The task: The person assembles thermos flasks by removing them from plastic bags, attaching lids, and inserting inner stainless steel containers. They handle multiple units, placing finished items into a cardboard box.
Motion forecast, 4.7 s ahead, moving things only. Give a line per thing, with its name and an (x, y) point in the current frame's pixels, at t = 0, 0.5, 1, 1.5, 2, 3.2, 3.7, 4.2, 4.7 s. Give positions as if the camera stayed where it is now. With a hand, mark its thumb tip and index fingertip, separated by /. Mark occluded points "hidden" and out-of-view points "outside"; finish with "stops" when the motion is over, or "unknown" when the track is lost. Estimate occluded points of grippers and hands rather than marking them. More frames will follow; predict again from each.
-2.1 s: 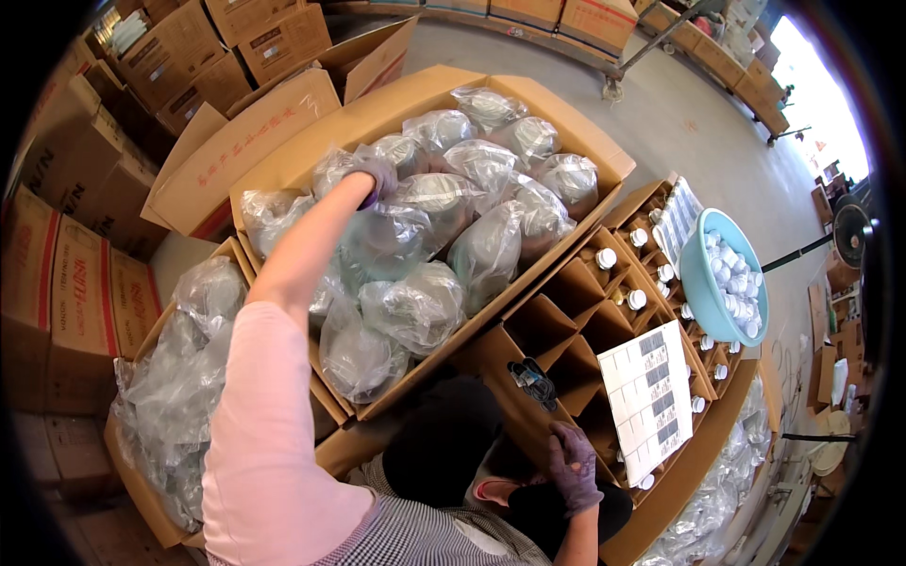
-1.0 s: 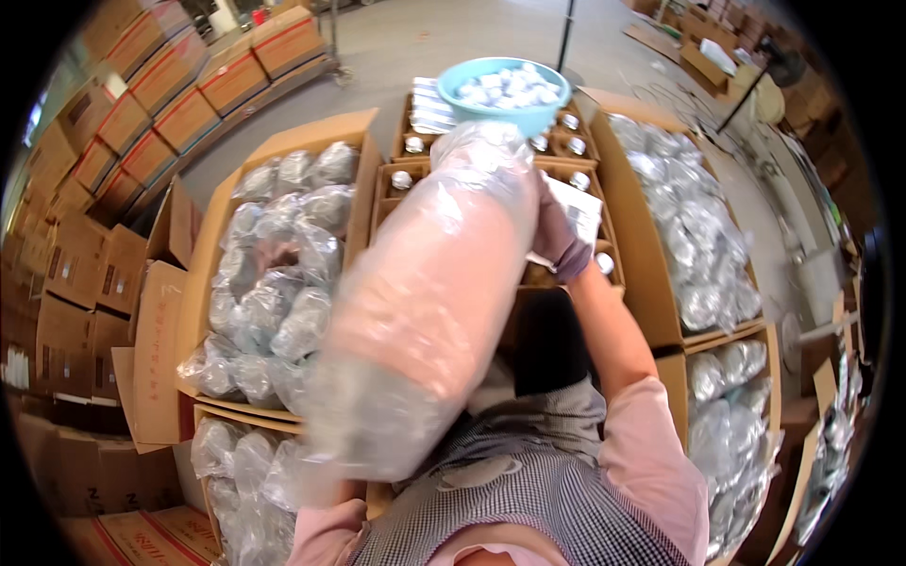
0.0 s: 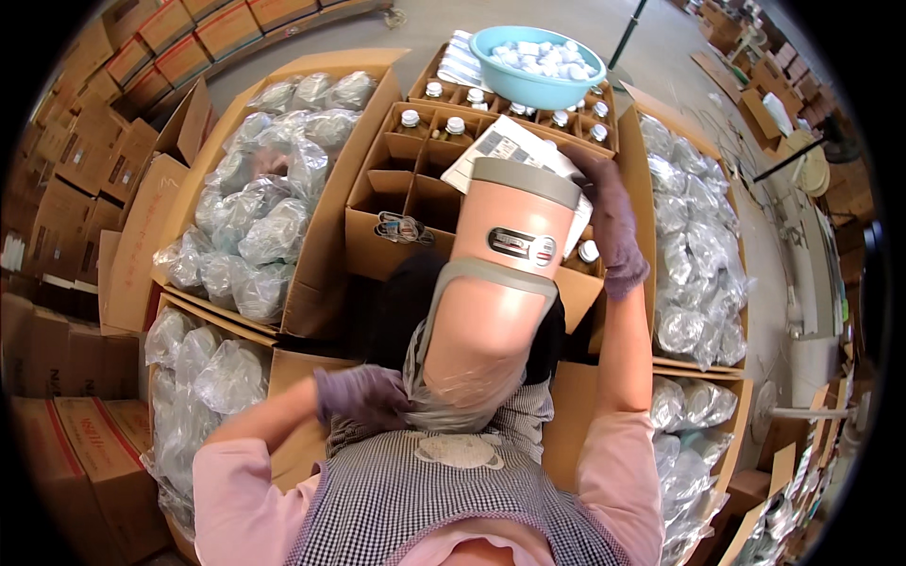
pink thermos flask body: (495, 290) (523, 288) (536, 260) (514, 302) (514, 305) (518, 302) (526, 298) (518, 298) (531, 322)
grey thermos top collar: (525, 181) (587, 213) (574, 195) (560, 201) (564, 202) (564, 201) (565, 203) (565, 203) (596, 235)
clear plastic bag: (453, 396) (461, 349) (486, 319) (464, 378) (468, 385) (470, 384) (471, 389) (469, 381) (461, 389)
yellow utility knife: hidden (438, 138) (450, 116) (488, 255) (474, 236) (504, 252) (437, 248) (399, 246) (375, 245)
black oval brand sticker: (521, 246) (573, 301) (557, 278) (547, 276) (551, 277) (554, 275) (451, 243) (399, 228) (402, 225)
left hand: (395, 425)/(409, 416) (449, 160)/(441, 144) (431, 118)/(434, 114) (465, 247)/(473, 238) (466, 244)/(484, 223) (500, 246)/(491, 232) (512, 322)/(535, 314) (394, 226)/(372, 235) (388, 243)/(352, 249)
right hand: (594, 161)/(569, 151) (610, 238)/(610, 222) (589, 214)/(593, 198) (578, 207)/(578, 205) (586, 209)/(586, 209) (583, 208)/(584, 206) (585, 214)/(587, 208) (600, 213)/(594, 210) (674, 252)/(616, 238)

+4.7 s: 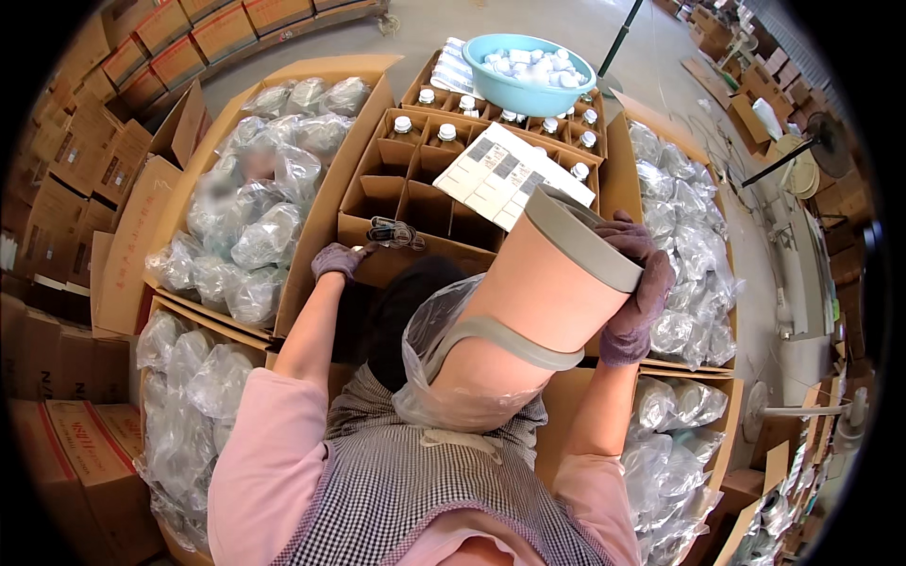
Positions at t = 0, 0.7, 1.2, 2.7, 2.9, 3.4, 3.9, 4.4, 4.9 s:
pink thermos flask body: (521, 323) (516, 337) (509, 311) (510, 318) (502, 320) (508, 312) (503, 311) (518, 310) (518, 304)
grey thermos top collar: (583, 238) (600, 260) (557, 218) (545, 223) (545, 222) (538, 226) (533, 226) (564, 228) (570, 220)
clear plastic bag: (453, 389) (443, 402) (461, 397) (462, 407) (462, 406) (459, 411) (461, 419) (467, 395) (467, 389)
yellow utility knife: (365, 250) (431, 293) hidden (526, 312) (524, 315) (521, 322) (408, 278) hidden hidden
blue and white barcode sticker: hidden (507, 266) (528, 277) (540, 311) (537, 306) (534, 318) (434, 258) (392, 234) hidden
left hand: (378, 248)/(343, 254) (470, 316)/(470, 296) (459, 269)/(463, 255) (515, 316)/(494, 323) (520, 310)/(494, 304) (508, 329)/(504, 335) (480, 364)/(502, 353) (387, 233)/(371, 239) (359, 208)/(338, 229)
right hand: (659, 252)/(603, 240) (651, 221)/(612, 207) (618, 212)/(573, 217) (609, 233)/(570, 228) (608, 232)/(568, 224) (594, 244)/(569, 236) (585, 239)/(564, 234) (614, 228)/(575, 226) (645, 217)/(589, 207)

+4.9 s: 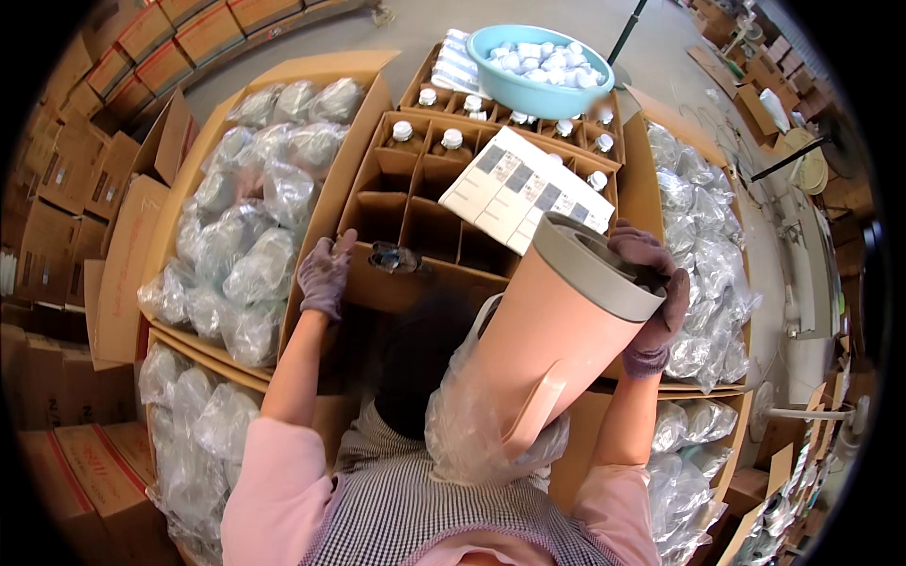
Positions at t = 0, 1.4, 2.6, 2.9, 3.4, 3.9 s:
pink thermos flask body: (538, 354) (482, 324) stops
grey thermos top collar: (599, 265) (522, 200) stops
clear plastic bag: (481, 432) (504, 434) stops
white sheet of labels: (524, 191) (543, 204) (535, 211) stops
left hand: (358, 231)/(336, 252) (536, 213)/(536, 191) (541, 209)/(536, 202) (538, 212)/(534, 206) (548, 212)/(545, 209) (550, 194)/(552, 174)
right hand: (685, 272)/(623, 255) (573, 231)/(597, 201) (567, 234)/(566, 206) stops

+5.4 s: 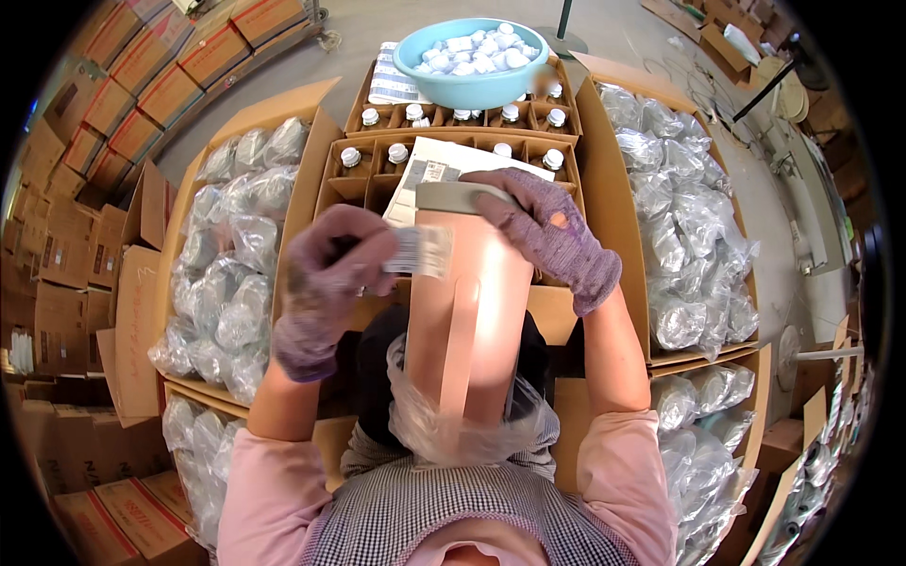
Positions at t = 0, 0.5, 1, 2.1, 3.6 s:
pink thermos flask body: (467, 318) (465, 346) (467, 339) (453, 388) (458, 345)
grey thermos top collar: (464, 198) (474, 223) (480, 222) (450, 320) (424, 145)
clear plastic bag: (460, 432) (454, 450) (455, 451) (434, 458) (381, 423)
white product label: (418, 250) (471, 381) (463, 355) hidden hidden
left hand: (385, 246)/(381, 235) (450, 278)/(442, 272) (453, 282)/(443, 275) (409, 348)/(425, 322) (418, 185)/(415, 151)
right hand: (478, 196)/(464, 174) (498, 247)/(476, 208) (506, 287)/(480, 207) (479, 367)/(464, 342) (436, 177)/(442, 117)

